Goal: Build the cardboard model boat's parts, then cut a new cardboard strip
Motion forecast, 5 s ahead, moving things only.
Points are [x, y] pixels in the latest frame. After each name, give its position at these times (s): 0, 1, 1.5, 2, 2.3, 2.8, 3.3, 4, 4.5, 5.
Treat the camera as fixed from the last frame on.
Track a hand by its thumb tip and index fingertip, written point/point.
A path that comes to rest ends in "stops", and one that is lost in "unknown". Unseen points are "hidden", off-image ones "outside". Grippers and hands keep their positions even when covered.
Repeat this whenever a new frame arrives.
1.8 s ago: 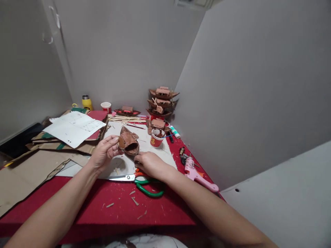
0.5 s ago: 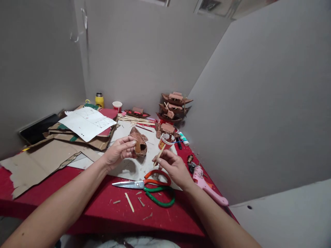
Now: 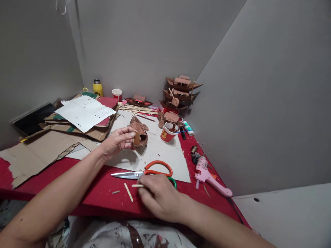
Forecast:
small brown cardboard piece: [137, 139] [129, 133] [129, 132] [131, 135] [134, 138] [136, 143] [136, 153] [128, 157] stops
short flat wooden stick: [129, 192] [151, 153] [152, 136] [156, 140] [155, 142] [153, 143] [153, 145] [150, 149] [149, 152] [145, 148]
thin wooden stick: [138, 186] [160, 143] [164, 130] [170, 133] [170, 134] [169, 136] [167, 138] [166, 141] [162, 143] [161, 145]
left hand: [136, 135]/[136, 133] [129, 129]/[130, 128] [129, 128]/[129, 127] [132, 131]/[131, 129] [134, 135]/[134, 133] [137, 142]/[136, 137] [137, 156]/[137, 148] [139, 148]/[137, 147] [148, 155]/[143, 157] [144, 148]/[143, 147]
right hand: [139, 190]/[142, 195] [152, 147]/[148, 141] [156, 132]/[157, 135] [160, 134]/[159, 141] [160, 135]/[161, 143] [158, 137]/[159, 146] [157, 139]/[159, 147] [155, 141]/[158, 153] [153, 144]/[154, 158] [151, 146]/[153, 158]

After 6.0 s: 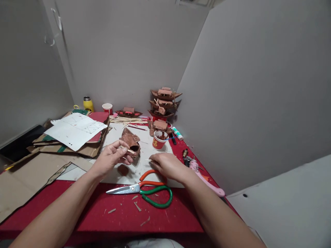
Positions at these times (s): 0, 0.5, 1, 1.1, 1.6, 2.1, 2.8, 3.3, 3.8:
scissors with orange and green handles: [138, 188] [138, 188] [139, 189] [141, 192] [156, 153] [155, 155] [152, 162] [145, 160] [144, 163]
short flat wooden stick: [130, 150] [125, 146] [123, 143] [119, 142] [118, 149] [137, 164] [125, 153] [121, 151] [121, 150]
left hand: [130, 149]/[128, 149] [124, 143]/[123, 144] [118, 142]/[119, 142] [113, 138]/[114, 140] [117, 142]/[115, 147] [137, 158]/[135, 161] [119, 147]/[118, 149] [116, 146]/[113, 148] [116, 146]/[113, 147]
right hand: [152, 162]/[153, 167] [157, 183]/[153, 182] [159, 195]/[151, 189] [160, 197]/[153, 191] [143, 168]/[149, 166] [140, 167]/[144, 166] [144, 174]/[153, 169] [146, 173]/[150, 164] [144, 174]/[149, 165]

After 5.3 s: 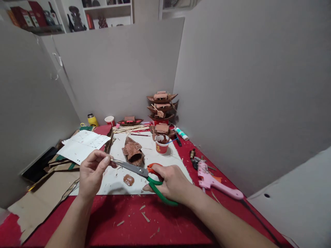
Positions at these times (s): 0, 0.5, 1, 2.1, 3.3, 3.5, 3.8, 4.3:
scissors with orange and green handles: [145, 173] [146, 173] [154, 170] [167, 160] [173, 155] [173, 157] [174, 161] [171, 159]
short flat wooden stick: [115, 161] [118, 163] [122, 162] [136, 172] [150, 195] [151, 195] [149, 204] [149, 209]
left hand: [108, 158]/[107, 159] [111, 157]/[112, 160] [112, 158]/[113, 159] [139, 170]/[137, 174] [154, 196]/[152, 193] [156, 197]/[152, 196] [155, 209]/[149, 210] [153, 209]/[149, 211]
right hand: [144, 187]/[152, 178] [145, 186]/[152, 174] [146, 185]/[159, 180] [150, 170]/[157, 167] [155, 163]/[161, 163] stops

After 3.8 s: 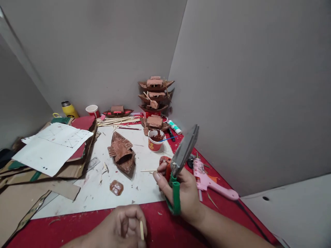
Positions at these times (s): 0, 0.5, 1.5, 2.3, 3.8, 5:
scissors with orange and green handles: [174, 170] [170, 168] [153, 167] [149, 174] [134, 183] [152, 180]
short flat wooden stick: [142, 230] [143, 246] [108, 156] [115, 158] [99, 162] [101, 131]
left hand: [151, 244]/[142, 236] outside/[142, 244] [110, 154]/[105, 154] [118, 157]/[115, 154] [99, 158]/[100, 162] [106, 131]/[106, 130]
right hand: [155, 175]/[159, 173] [152, 176]/[158, 174] [148, 178]/[155, 177] [143, 183]/[149, 174] [144, 190]/[140, 185] [169, 187]/[168, 187]

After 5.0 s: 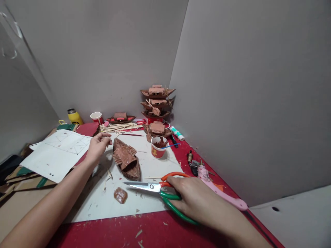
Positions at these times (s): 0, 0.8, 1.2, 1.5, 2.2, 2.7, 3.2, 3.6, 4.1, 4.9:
scissors with orange and green handles: [157, 188] [169, 200] stops
brown cardboard boat with fringed canopy: [126, 158] [127, 162] [131, 164] [135, 167] [135, 169] [136, 169] [133, 167] [135, 169] [131, 168] [131, 164]
short flat wooden stick: [106, 138] [108, 139] [106, 144] [108, 149] [106, 146] [113, 149] [108, 164] [108, 172] [117, 185] [118, 182]
left hand: [111, 138]/[111, 136] [115, 140]/[113, 139] [113, 147]/[113, 146] [113, 151]/[113, 151] [110, 147]/[109, 145] [115, 143]/[112, 144] [114, 154]/[111, 157] [114, 162]/[111, 166] [124, 172]/[119, 176] [124, 170]/[120, 175]
right hand: [174, 196]/[173, 196] [186, 212]/[177, 203] [178, 198]/[174, 186] [160, 187]/[157, 162] [159, 180]/[156, 164] [161, 183]/[157, 166] [163, 173]/[158, 156] [158, 177]/[154, 158] [150, 169]/[146, 152] [146, 184]/[145, 156]

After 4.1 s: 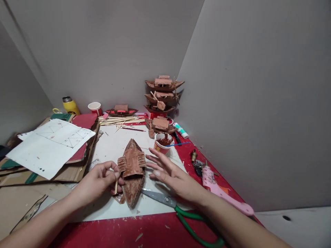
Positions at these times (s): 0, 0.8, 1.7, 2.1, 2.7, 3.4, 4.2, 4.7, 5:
pink hot glue gun: [221, 193] [221, 193] [221, 193] [221, 193] [221, 193] [211, 180] [286, 187] [164, 183] [155, 179]
brown cardboard boat with fringed canopy: [132, 167] [132, 162] [135, 158] stops
short flat wooden stick: [116, 186] [117, 182] [130, 170] [133, 172] [132, 172] [131, 173] [128, 170] stops
left hand: [124, 171]/[119, 175] [125, 169]/[119, 173] [129, 166]/[130, 169] [131, 170]/[132, 172] [131, 172]/[133, 174] [129, 177]/[132, 173] [123, 166]/[125, 168] [123, 169]/[126, 170] [124, 170]/[127, 170]
right hand: [154, 169]/[149, 149] [148, 185]/[147, 154] [156, 198]/[156, 202] [157, 198]/[156, 201] [157, 199]/[158, 201] [217, 185]/[211, 177] [257, 189]/[258, 173] [161, 193]/[150, 189] [150, 186]/[142, 185]

